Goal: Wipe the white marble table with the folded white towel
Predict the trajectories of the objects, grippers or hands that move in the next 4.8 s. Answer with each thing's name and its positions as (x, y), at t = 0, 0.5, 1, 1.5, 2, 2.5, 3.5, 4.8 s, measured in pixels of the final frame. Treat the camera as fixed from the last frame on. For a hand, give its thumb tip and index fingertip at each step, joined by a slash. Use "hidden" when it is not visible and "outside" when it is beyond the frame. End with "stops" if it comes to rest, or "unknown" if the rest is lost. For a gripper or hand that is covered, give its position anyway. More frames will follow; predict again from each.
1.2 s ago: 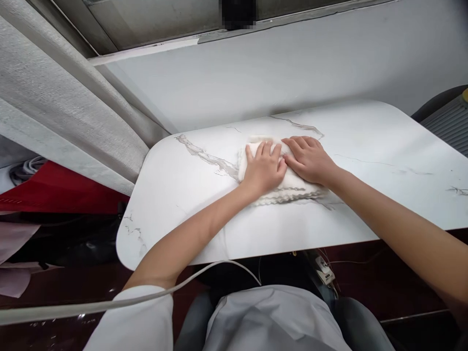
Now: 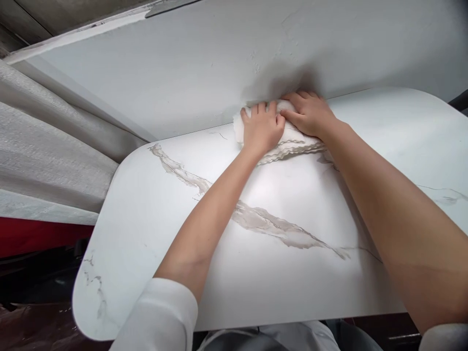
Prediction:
folded white towel: (280, 133) (302, 147) (331, 223) (370, 273) (386, 244) (351, 175) (319, 122) (387, 174)
left hand: (277, 114)/(278, 107) (302, 134)/(300, 121) (338, 216)/(327, 183) (390, 272)/(372, 223) (414, 241)/(397, 199) (366, 163)/(361, 140) (334, 105)/(337, 89) (409, 163)/(394, 138)
right hand: (280, 107)/(281, 103) (307, 128)/(302, 114) (339, 203)/(325, 173) (392, 254)/(369, 209) (418, 222)/(385, 188) (370, 148)/(349, 136) (334, 97)/(327, 93) (413, 146)/(386, 131)

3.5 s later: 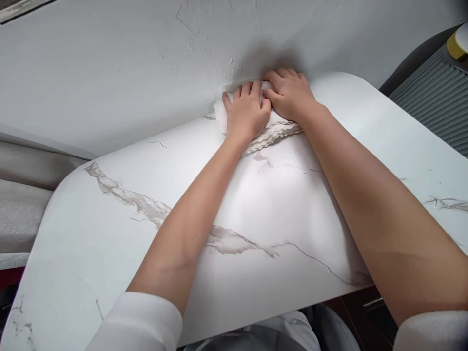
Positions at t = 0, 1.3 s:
folded white towel: (260, 117) (317, 163)
left hand: (265, 99)/(268, 81) (329, 151)/(319, 126)
right hand: (266, 89)/(263, 86) (329, 135)/(312, 120)

